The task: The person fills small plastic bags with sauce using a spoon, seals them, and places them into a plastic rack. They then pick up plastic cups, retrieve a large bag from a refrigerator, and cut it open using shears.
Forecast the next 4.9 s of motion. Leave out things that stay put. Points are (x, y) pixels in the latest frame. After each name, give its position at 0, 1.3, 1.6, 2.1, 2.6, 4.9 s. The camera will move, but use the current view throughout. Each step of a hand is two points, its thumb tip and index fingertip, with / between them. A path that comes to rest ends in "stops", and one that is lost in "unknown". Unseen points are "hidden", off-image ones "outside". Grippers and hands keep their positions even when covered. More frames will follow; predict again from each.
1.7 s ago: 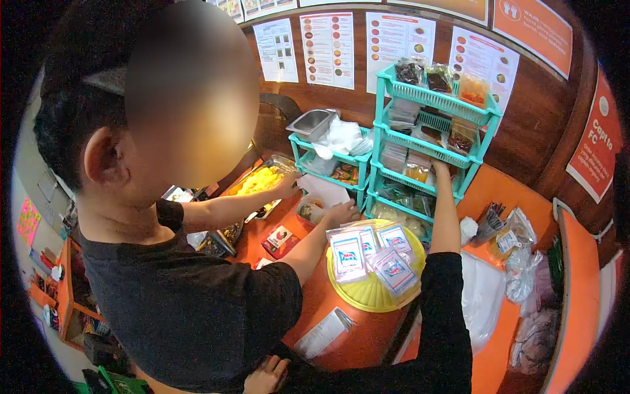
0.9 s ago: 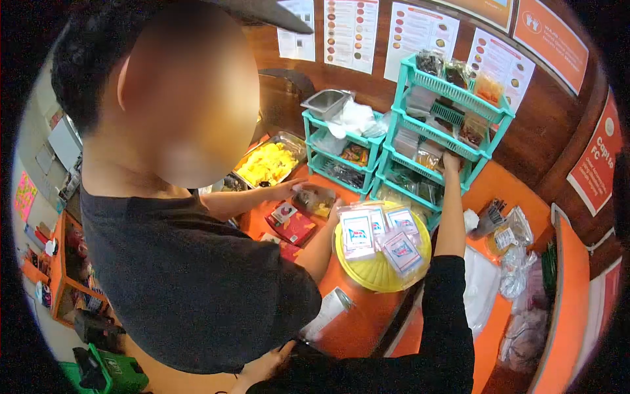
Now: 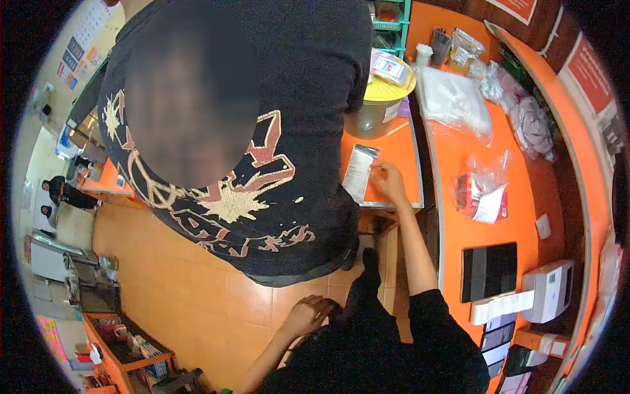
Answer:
stack of clear plastic cups: hidden hidden hidden hidden (57, 287) (65, 308)
left hand: (329, 309)/(324, 310) (243, 338)/(246, 339) (195, 300)/(198, 300) (153, 306)/(156, 307) (123, 279)/(126, 281) (62, 299)/(61, 304)
right hand: (374, 171)/(374, 162) (369, 224)/(378, 216) (249, 236)/(255, 231) (141, 253)/(146, 258) (136, 234)/(138, 236) (81, 233)/(83, 234)

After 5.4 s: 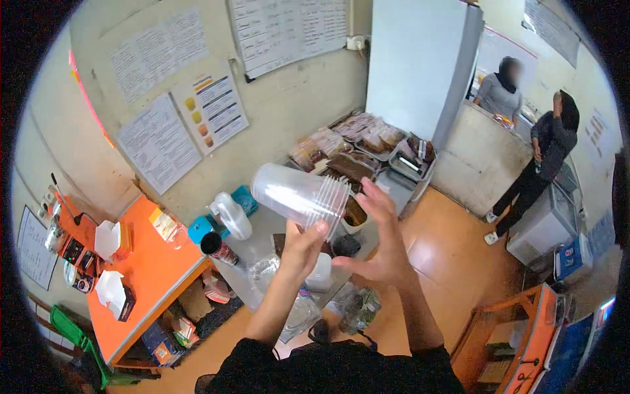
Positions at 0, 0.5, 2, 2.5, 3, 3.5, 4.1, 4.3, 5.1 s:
stack of clear plastic cups: (298, 196) (368, 234) (232, 215) stops
clear plastic cup: hidden hidden (481, 302) (532, 353) (550, 315) (552, 322) stops
clear plastic cup: hidden hidden hidden hidden (548, 341) (563, 334) (570, 334) stops
clear plastic cup: hidden hidden hidden hidden hidden (563, 346) (562, 354) stops
clear plastic cup: hidden hidden hidden hidden hidden (562, 350) (560, 359) stops
left hand: (324, 223)/(316, 190) (413, 276)/(393, 238) (304, 218)/(274, 196) (513, 354)/(527, 338) (542, 326)/(550, 313) (540, 328)/(549, 316) (554, 362)/(564, 356) (554, 366)/(560, 362) (552, 364)/(559, 357)
right hand: (342, 252)/(364, 197) (400, 287)/(444, 241) (476, 318)/(494, 304) (522, 365)/(534, 350) (545, 341)/(554, 339) (561, 345)/(564, 353) (560, 356)/(561, 360) (558, 364)/(558, 367) (559, 360)/(558, 362)

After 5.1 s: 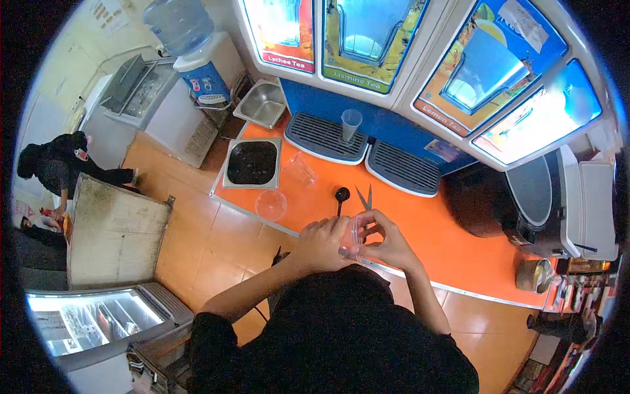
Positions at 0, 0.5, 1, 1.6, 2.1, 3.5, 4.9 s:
clear plastic cup: (346, 238) (359, 249) (331, 216) (313, 214) (314, 215) hidden hidden
clear plastic cup: (356, 237) (370, 248) (422, 218) (412, 217) (412, 217) hidden hidden
glass refrigerator door: (93, 320) (93, 320) (93, 320) (93, 320) (93, 320) (80, 330) (42, 274)
left hand: (357, 255)/(345, 226) (366, 267)/(359, 234) (340, 235)/(331, 205) (312, 236)/(299, 212) (283, 232)/(259, 215) (92, 348)/(98, 362) (92, 360)/(102, 363)
right hand: (353, 250)/(359, 223) (372, 259)/(372, 232) (411, 224)/(428, 203) (310, 184)/(309, 156) (308, 186)/(314, 174) (67, 220)/(68, 220) (69, 285)/(65, 267)

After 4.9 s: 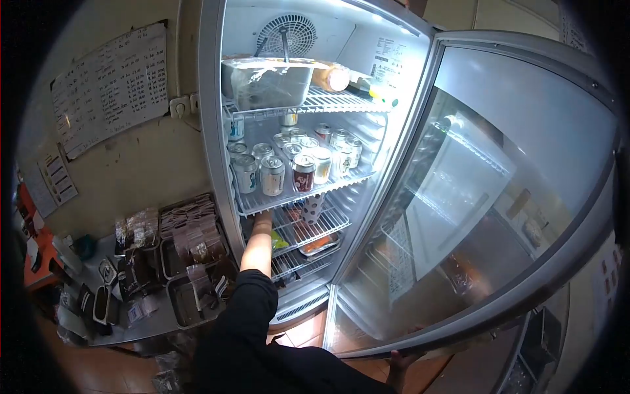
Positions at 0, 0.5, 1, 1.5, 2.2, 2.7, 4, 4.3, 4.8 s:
glass refrigerator door: (448, 202) (460, 211) (433, 223) (315, 236) outside stops
yellow-green Nestea bag: hidden (267, 214) (293, 280) (218, 379) hidden hidden hidden hidden hidden
left hand: (267, 183)/(258, 196) (255, 204)/(252, 215) (270, 289)/(280, 277) (194, 389)/(206, 368) unknown
right hand: (392, 353)/(426, 328) (382, 351)/(426, 334) (368, 349)/(411, 331) (284, 313)/(293, 287) outside unknown

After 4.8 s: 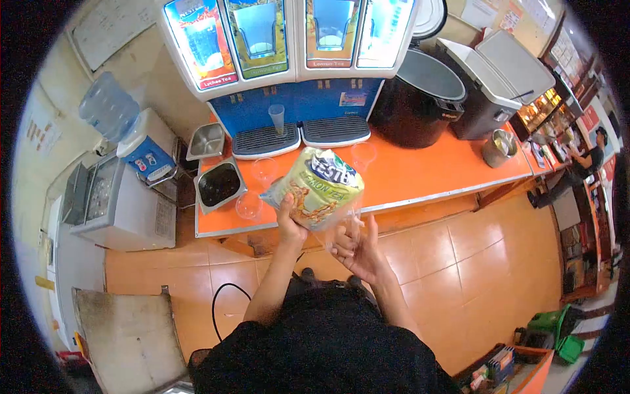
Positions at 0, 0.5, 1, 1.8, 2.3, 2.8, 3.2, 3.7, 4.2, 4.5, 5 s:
yellow-green Nestea bag: (317, 189) (355, 202) (341, 252) (348, 257) (357, 200) (365, 219) (333, 245) (311, 243) (380, 207) (413, 178) (413, 177)
black-handled shears: (332, 178) (332, 178) (332, 178) (332, 178) (332, 178) (332, 178) (332, 178) (332, 182) (412, 211) (422, 191) (443, 218)
left hand: (282, 195)/(293, 180) (313, 216)/(324, 194) (318, 243)/(335, 226) (345, 230)/(361, 228) (320, 197)/(343, 187) (330, 193)/(360, 187) (321, 216)/(346, 212) (293, 220)/(318, 215) (366, 187)/(382, 185) (405, 167)/(408, 164) (410, 201)/(394, 168)
right hand: (364, 215)/(344, 235) (407, 227)/(397, 200) (442, 277)/(430, 280) (367, 241)/(364, 211) (352, 234)/(369, 188) (358, 229)/(381, 201) (362, 261)/(350, 229) (337, 194)/(346, 186) (399, 218)/(403, 218) (413, 200)/(420, 196) (442, 223)/(443, 231)

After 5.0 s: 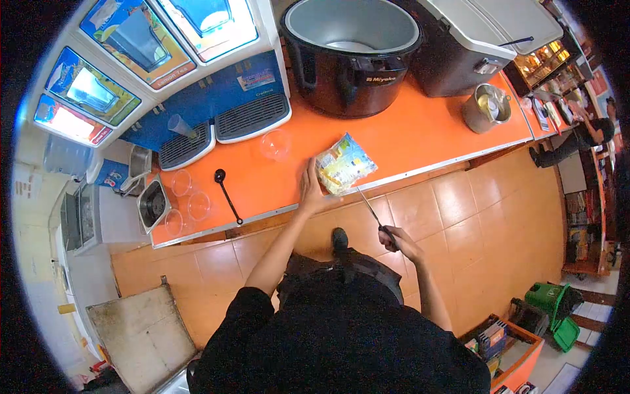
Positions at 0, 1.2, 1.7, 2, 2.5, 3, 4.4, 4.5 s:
yellow-green Nestea bag: (344, 165) (347, 163) (355, 160) (361, 170) (358, 168) (359, 169) (349, 181) (348, 181)
black-handled shears: (379, 223) (372, 217) (374, 212) (376, 203) (379, 211) (386, 214) (377, 149) (376, 148)
left hand: (340, 196)/(314, 158) (348, 184)/(320, 155) (362, 177)/(327, 156) (365, 189)/(335, 165) (363, 192)/(334, 166) (360, 192)/(333, 165) (332, 195)/(321, 188) (330, 193)/(321, 191)
right hand: (378, 229)/(383, 236) (375, 223)/(376, 238) (378, 221)/(365, 231) (381, 210)/(366, 221) (385, 219)/(371, 230) (391, 220)/(379, 230) (380, 164)/(387, 158) (376, 161)/(380, 154)

